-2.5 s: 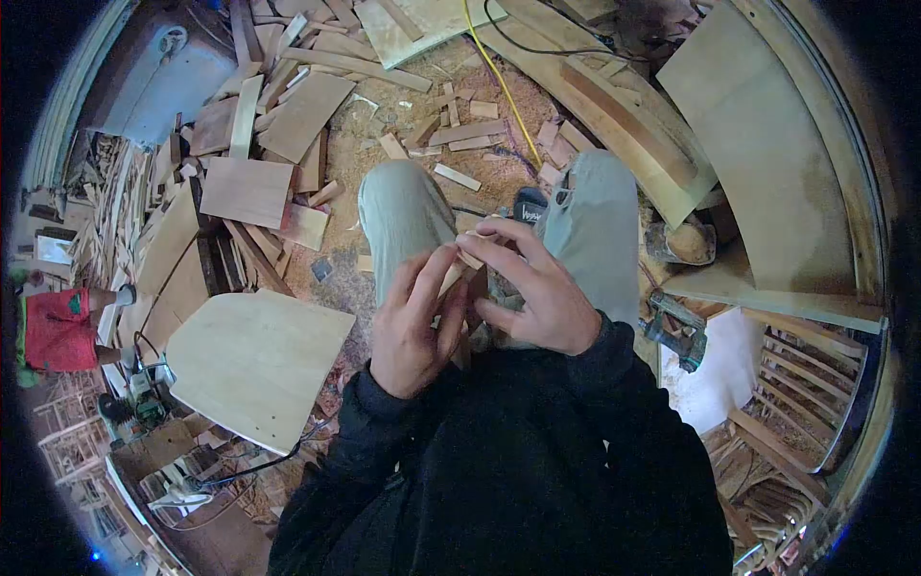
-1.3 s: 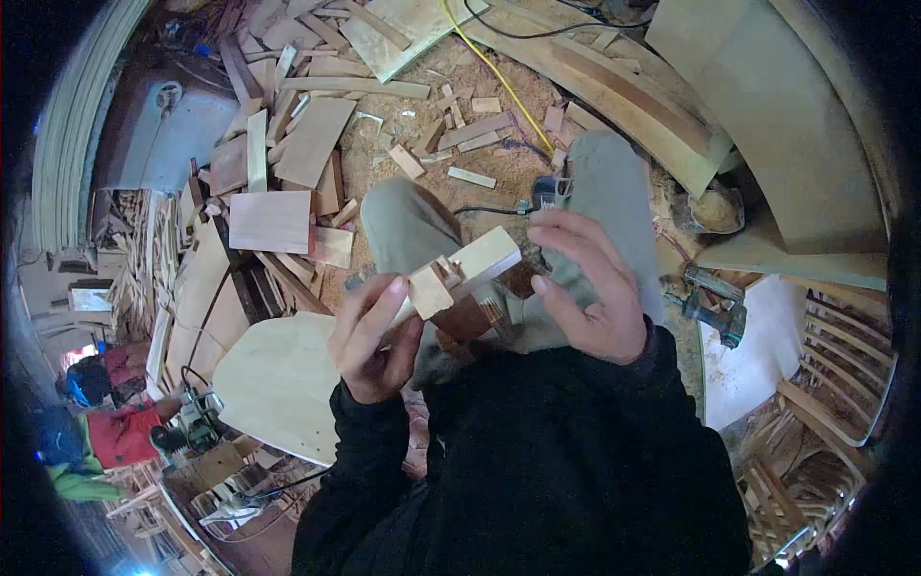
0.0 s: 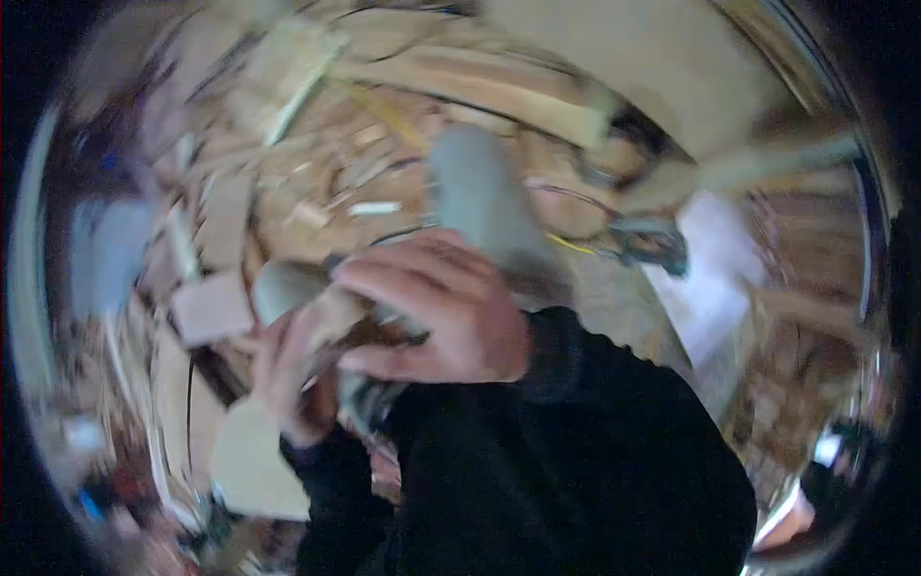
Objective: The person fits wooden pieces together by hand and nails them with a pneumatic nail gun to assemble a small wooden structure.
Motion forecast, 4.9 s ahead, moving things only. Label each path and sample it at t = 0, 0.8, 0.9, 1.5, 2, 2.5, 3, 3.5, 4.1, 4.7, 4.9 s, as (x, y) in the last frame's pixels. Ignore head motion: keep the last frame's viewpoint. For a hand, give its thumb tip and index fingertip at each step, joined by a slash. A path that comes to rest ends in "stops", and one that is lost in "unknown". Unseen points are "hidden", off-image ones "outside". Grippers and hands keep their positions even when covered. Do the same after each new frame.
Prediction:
small wooden assembly with crosspiece: (334, 325) (240, 263) (226, 275) (203, 345) (176, 393) (182, 395) (175, 404) (175, 397) stops
teal pneumatic nail gun with yellow hose: (651, 242) (651, 242) (651, 242) (647, 166) (237, 218) (158, 351) (144, 366) (141, 363) (138, 362) (123, 383) (119, 383)
left hand: (332, 350)/(307, 311) (219, 310)/(189, 262) (220, 315)/(186, 277) (217, 372)/(183, 359) (195, 407)/(163, 405) (204, 415)/(173, 410) (207, 416)/(166, 419) (207, 411)/(168, 413) (210, 408)/(167, 406) stops
right hand: (360, 354)/(355, 275) (659, 239)/(657, 239) (660, 247)/(658, 245) (638, 211)/(643, 188) (295, 328)/(268, 275) (221, 446)/(180, 397) (209, 454)/(171, 416) (203, 453)/(163, 413) (202, 453)/(161, 414) (174, 458)/(124, 424) (168, 457)/(118, 424)

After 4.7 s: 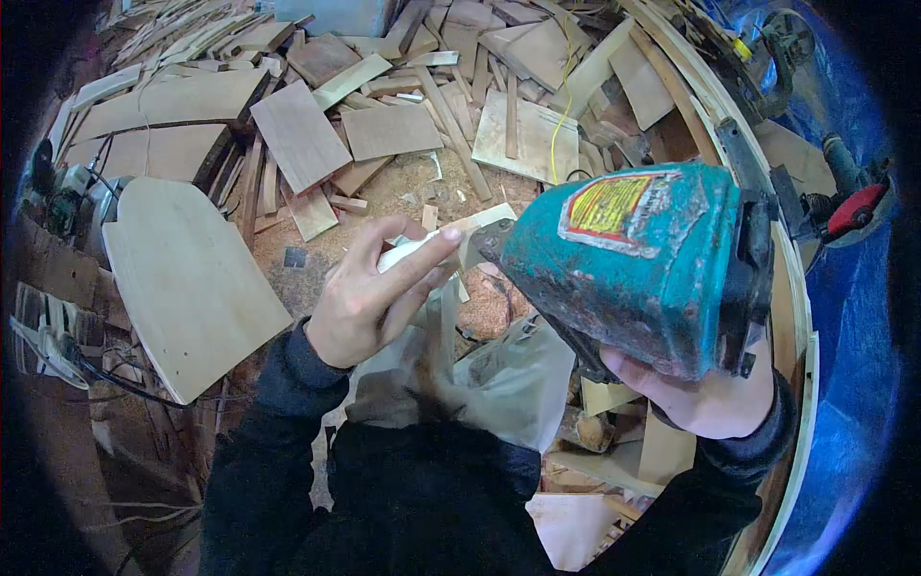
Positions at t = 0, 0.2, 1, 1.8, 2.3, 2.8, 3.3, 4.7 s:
small wooden assembly with crosspiece: (460, 238) (464, 237) (468, 239) (449, 241) (389, 222) (466, 255) (515, 267) (443, 276)
teal pneumatic nail gun with yellow hose: (627, 271) (629, 264) (627, 253) (662, 295) (668, 324) (684, 332) (711, 333) (853, 385)
left hand: (426, 281)/(456, 233) (430, 278)/(462, 232) (432, 277)/(465, 235) (411, 269)/(421, 217) (421, 265)/(407, 215) (467, 261)/(442, 224) (518, 286)/(521, 251) (478, 296)/(474, 283)
right hand: (621, 373)/(626, 287) (624, 368)/(631, 280) (634, 362)/(644, 258) (651, 375)/(657, 314) (661, 388)/(665, 350) (666, 398)/(677, 352) (701, 390)/(710, 369) (880, 396)/(868, 389)

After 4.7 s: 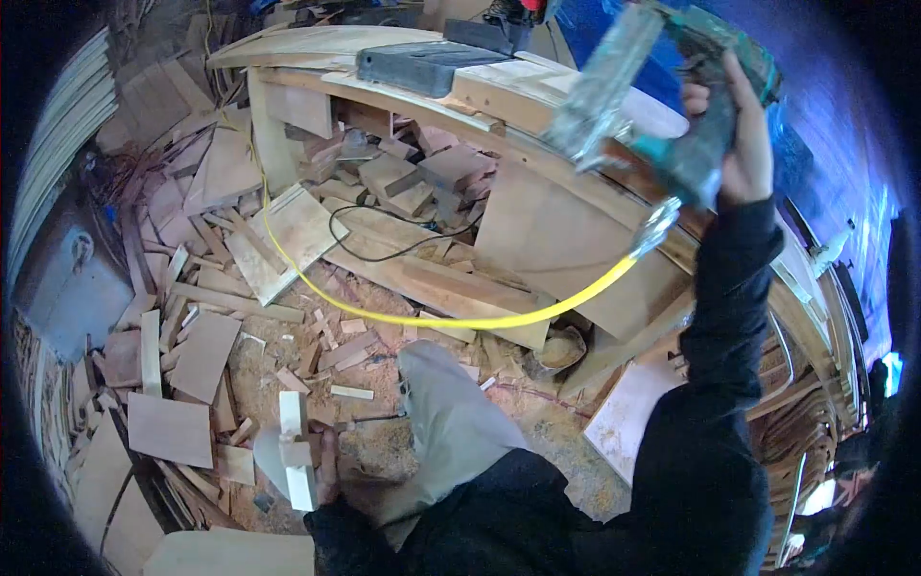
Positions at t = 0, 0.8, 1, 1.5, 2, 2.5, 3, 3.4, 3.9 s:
small wooden assembly with crosspiece: (296, 451) (346, 425) (370, 423) (381, 424) (381, 415) (385, 416) (341, 408) (331, 407) (284, 418)
teal pneumatic nail gun with yellow hose: (679, 89) (673, 133) (673, 133) (673, 133) (673, 133) (673, 133) (673, 133) (697, 120) (617, 69)
left hand: (327, 435)/(318, 428) (352, 428)/(333, 404) (380, 430)/(361, 406) (397, 426)/(375, 403) (398, 416)/(384, 400) (402, 418)/(387, 400) (361, 411)/(357, 402) (351, 409)/(340, 404) (305, 416)/(299, 407)
right hand: (723, 58)/(700, 72) (736, 89)/(734, 86) (436, 401)/(421, 354) (390, 429)/(381, 397) (396, 426)/(383, 382) (410, 428)/(399, 377) (737, 138)/(734, 166) (712, 111)/(697, 116) (659, 43)/(640, 39)

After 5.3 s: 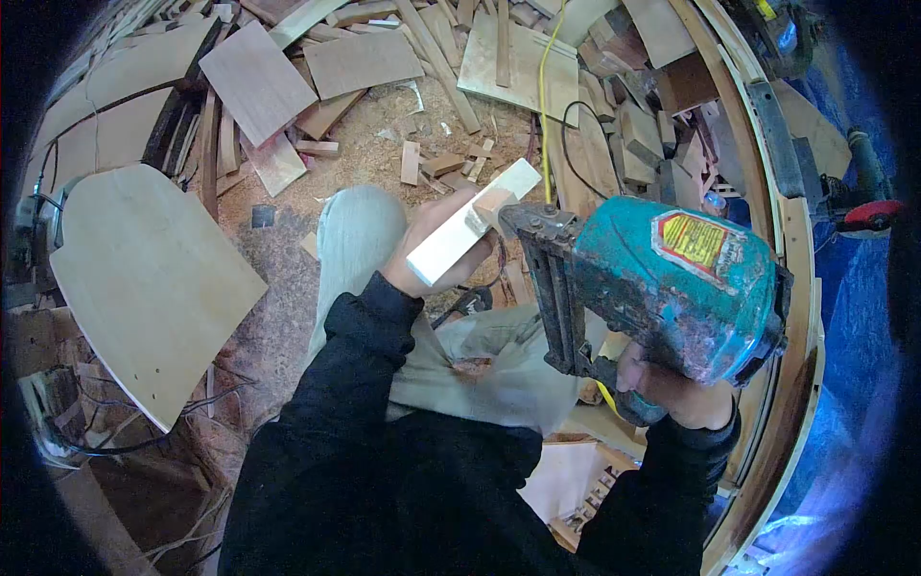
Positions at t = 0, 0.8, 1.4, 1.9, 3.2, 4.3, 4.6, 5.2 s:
small wooden assembly with crosspiece: (475, 220) (470, 212) (470, 213) (497, 246) stops
teal pneumatic nail gun with yellow hose: (662, 291) (684, 307) (664, 357) (657, 358) (640, 346) (634, 362) stops
left hand: (488, 237)/(500, 206) (483, 233)/(488, 206) (501, 247)/(506, 219) (512, 264)/(523, 238) (508, 267)/(519, 231) (507, 256)/(514, 237) (504, 256)/(511, 237) (508, 254)/(515, 230)
right hand: (624, 374)/(628, 331) (641, 377)/(642, 337) (643, 390)/(654, 365) (618, 409)/(625, 390) (598, 411)/(601, 402) (585, 429)/(596, 394) (581, 417)/(593, 391) (584, 417)/(591, 398)

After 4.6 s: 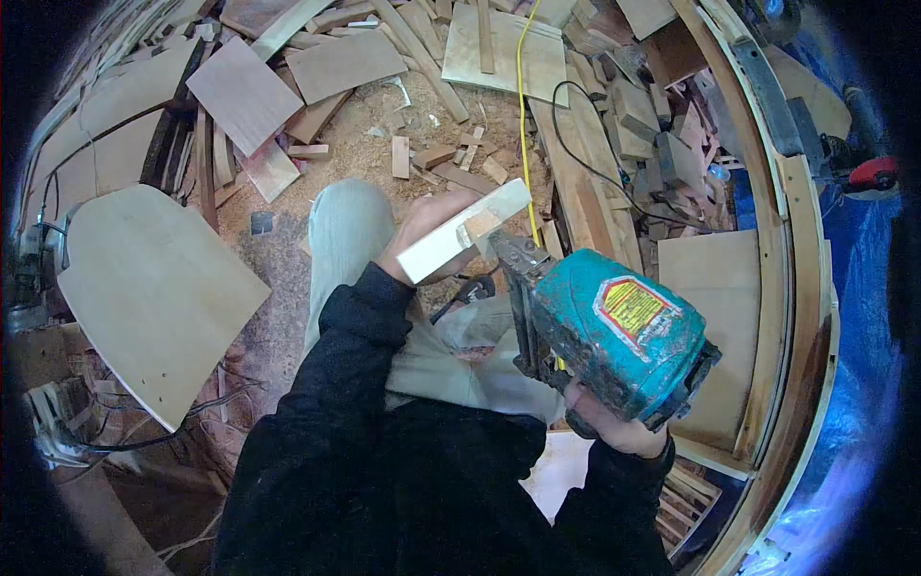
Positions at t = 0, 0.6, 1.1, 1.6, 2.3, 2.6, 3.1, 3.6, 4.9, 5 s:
small wooden assembly with crosspiece: (465, 230) (468, 226) (468, 227) (468, 231) (476, 177) (472, 169) (461, 164) (453, 164) (596, 316) (595, 319)
teal pneumatic nail gun with yellow hose: (616, 331) (615, 333) (618, 321) (617, 326) (722, 352) (857, 401) (851, 389) (847, 388) hidden hidden
left hand: (477, 235)/(481, 214) (481, 232)/(486, 207) (480, 243)/(483, 211) (480, 245)/(485, 212) (474, 214)/(460, 164) (485, 218)/(460, 173) (478, 210)/(452, 172) (471, 202)/(447, 172) (583, 339)/(579, 319) (580, 341)/(576, 321)
right hand: (563, 398)/(574, 369) (567, 397)/(571, 376) (575, 387)/(581, 372) (574, 391)/(582, 367) (703, 395)/(705, 371) (863, 437)/(873, 397) (838, 398)/(853, 390) (844, 420)/(837, 409) (627, 322)/(633, 285) (626, 325)/(630, 288)

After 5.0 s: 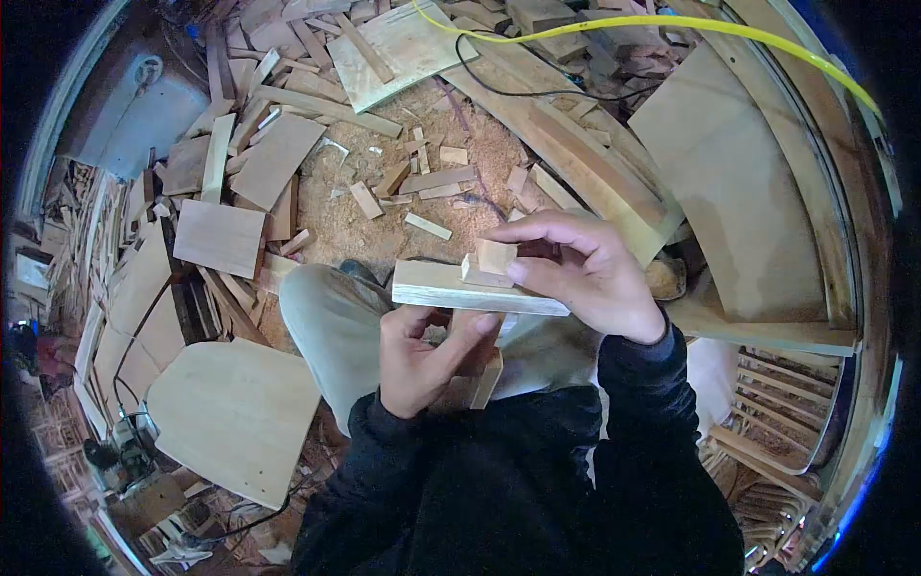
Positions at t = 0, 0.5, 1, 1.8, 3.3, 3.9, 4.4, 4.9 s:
small wooden assembly with crosspiece: (479, 291) (479, 298) (495, 315) (417, 210) (431, 233) (433, 245) (375, 230) (251, 287)
left hand: (485, 319)/(478, 297) (488, 323)/(482, 307) (492, 339)/(492, 311) (422, 219)/(417, 202) (436, 235)/(430, 225) (448, 251)/(439, 241) (375, 241)/(367, 224) (200, 297)/(211, 277)
right hand: (513, 280)/(494, 235) (513, 268)/(498, 243) (526, 280)/(495, 265) (461, 260)/(453, 245) (456, 306)/(453, 283) (450, 309)/(453, 290) (446, 313)/(450, 296) (377, 220)/(382, 218)

